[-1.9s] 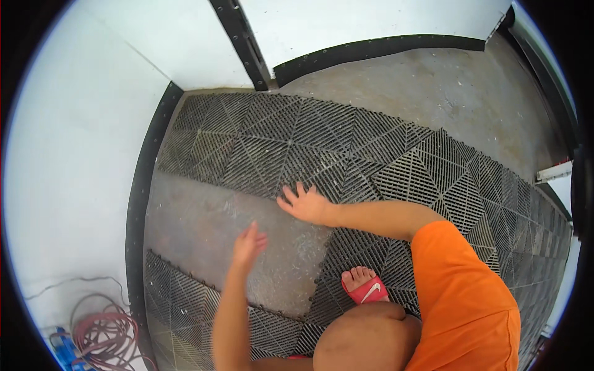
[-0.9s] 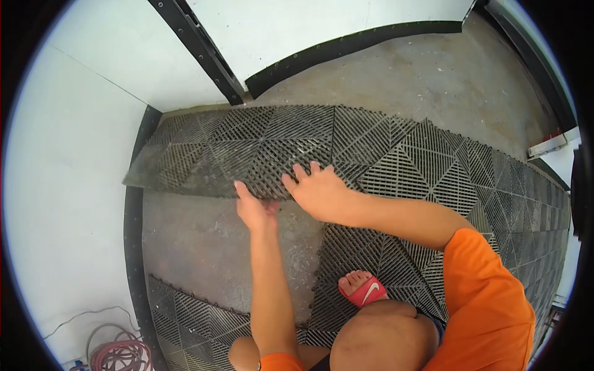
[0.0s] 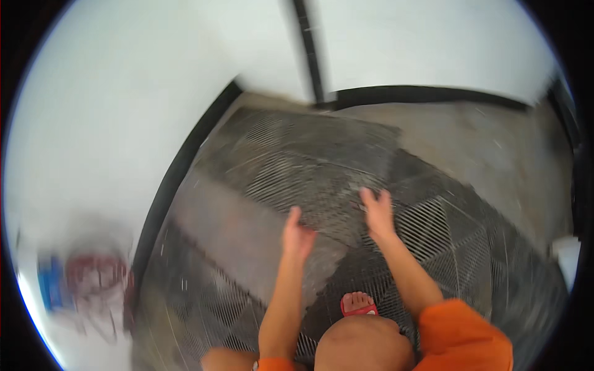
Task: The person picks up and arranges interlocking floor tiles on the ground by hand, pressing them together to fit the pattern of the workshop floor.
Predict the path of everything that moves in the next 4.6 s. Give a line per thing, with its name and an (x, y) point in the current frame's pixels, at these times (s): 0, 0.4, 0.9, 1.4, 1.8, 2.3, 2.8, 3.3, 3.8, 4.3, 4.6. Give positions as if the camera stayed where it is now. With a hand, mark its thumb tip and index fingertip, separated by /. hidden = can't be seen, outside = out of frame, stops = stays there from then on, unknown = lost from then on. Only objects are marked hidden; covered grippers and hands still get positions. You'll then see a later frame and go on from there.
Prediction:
dark ribbed floor tile panel: (297, 165) (278, 200) (265, 226) (256, 229) (250, 234) (252, 237) (261, 226) stops
dark ribbed floor tile panel with yellowish stain: (436, 239) (436, 239) (436, 239) (436, 239) (436, 239) (436, 239) (436, 239) (436, 239) (449, 267) (466, 253) (468, 245)
left hand: (297, 207)/(310, 204) (261, 271)/(267, 271) (241, 291)/(243, 293) (246, 302)/(251, 305) (244, 305)/(246, 308) (257, 314)/(252, 314) (247, 296)/(245, 299) (277, 266)/(278, 267) (324, 257)/(323, 259) (379, 267)/(379, 267) (416, 264)/(414, 263)
right hand: (367, 191)/(370, 189) (324, 280)/(325, 276) (313, 242)/(331, 227) (314, 238)/(335, 225) (303, 240)/(324, 226) (304, 244)/(323, 230) (362, 263)/(368, 251) (450, 334)/(444, 350) (455, 348)/(444, 363) (477, 340)/(466, 350) (482, 330)/(474, 333)

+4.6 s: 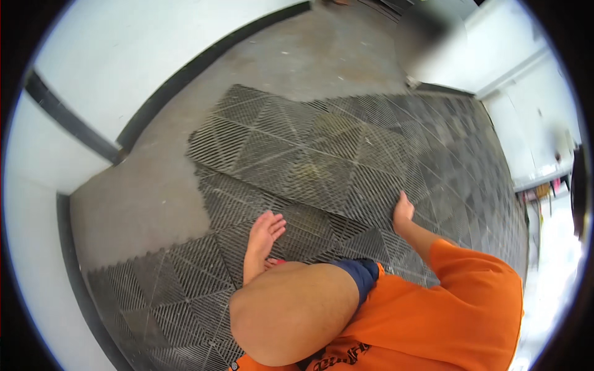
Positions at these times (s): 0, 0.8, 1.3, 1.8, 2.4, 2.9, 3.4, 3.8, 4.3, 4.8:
dark ribbed floor tile panel with yellowish stain: (306, 153) (257, 182) (267, 174) (248, 181) (241, 198) (240, 208) (232, 201) (186, 204) (127, 211) (124, 212)
left hand: (271, 216)/(273, 213) (281, 211)/(276, 207) (275, 225)/(269, 220) (263, 233)/(260, 230) (270, 237)/(265, 234) (271, 238)/(266, 237) (257, 233)/(256, 229) (202, 252)/(204, 249) (134, 265)/(136, 266) (185, 268)/(174, 265)
right hand: (403, 192)/(401, 199) (400, 196)/(397, 205) (382, 195)/(382, 203) (369, 193)/(370, 198) (361, 215)/(370, 205) (361, 229)/(369, 213) (358, 214)/(375, 207) (314, 204)/(329, 195) (191, 217)/(201, 199) (177, 226)/(192, 212)

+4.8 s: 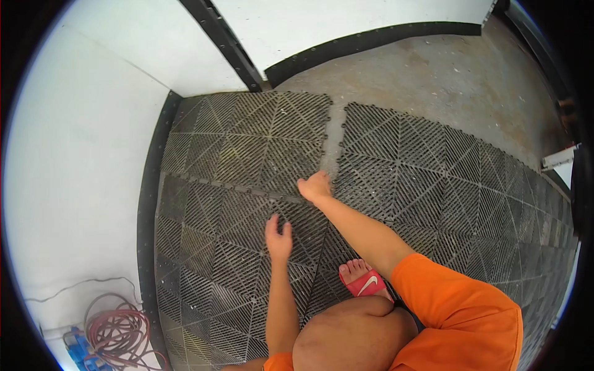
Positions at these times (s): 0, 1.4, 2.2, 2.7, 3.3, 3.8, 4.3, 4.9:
dark ribbed floor tile panel with yellowish stain: (244, 139) (236, 165) (240, 165) (234, 158) (236, 165) (240, 165) (234, 178) (237, 168)
right hand: (303, 183)/(322, 177) (326, 190)/(328, 192) (324, 190)/(327, 193) (318, 186)/(322, 187) (318, 195)/(322, 196) (320, 195)/(326, 195) (325, 204)/(344, 194) (296, 212)/(292, 197)

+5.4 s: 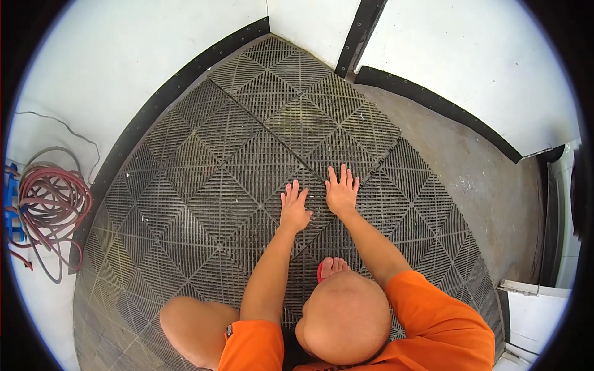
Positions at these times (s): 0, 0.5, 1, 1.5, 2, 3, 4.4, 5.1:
dark ribbed floor tile panel with yellowish stain: (305, 109) (307, 107) (309, 105) (293, 99) stops

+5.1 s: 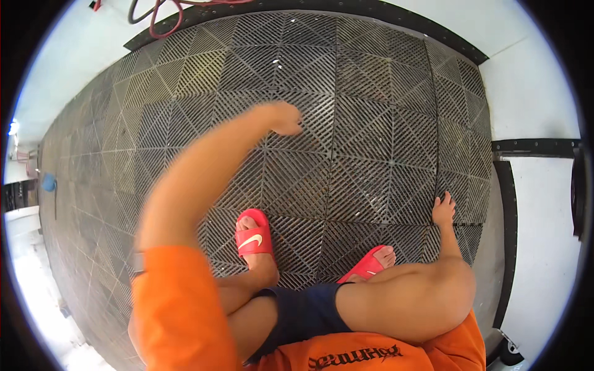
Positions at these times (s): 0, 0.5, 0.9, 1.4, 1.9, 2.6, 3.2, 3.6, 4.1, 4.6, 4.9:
left hand: (302, 131)/(297, 123) (172, 145)/(170, 144) (208, 138)/(204, 131) (216, 148)/(215, 142) (218, 149)/(216, 142) (227, 153)/(219, 142) (233, 154)/(222, 142) (235, 157)/(221, 142) stops
right hand: (442, 197)/(451, 192) (442, 134)/(447, 129) (390, 210)/(398, 204) (394, 178)/(400, 173) (414, 183)/(421, 178) (434, 185)/(438, 189) (428, 184)/(430, 185) stops

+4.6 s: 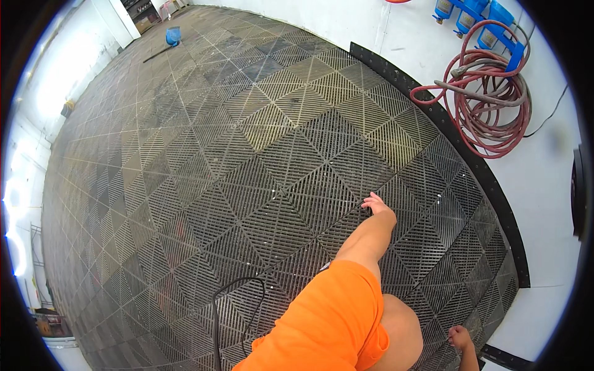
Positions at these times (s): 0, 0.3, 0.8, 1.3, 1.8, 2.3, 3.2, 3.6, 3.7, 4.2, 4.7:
left hand: (377, 224)/(375, 205) (376, 226)/(375, 205) (379, 223)/(376, 203) (380, 224)/(377, 205) (379, 224)/(375, 205) (376, 227)/(375, 206) (361, 265)/(357, 264) (353, 266)/(352, 267) (355, 265)/(353, 266) (357, 277)/(345, 265) (347, 295)/(347, 288)
right hand: (451, 331)/(450, 333) (452, 332)/(450, 333) (452, 331)/(450, 332) (451, 328)/(449, 330) (450, 326)/(449, 328) (450, 326)/(449, 328) (445, 297)/(446, 296) (442, 301)/(443, 300) (443, 302)/(443, 301) (445, 299)/(446, 297) (432, 317)/(432, 318)

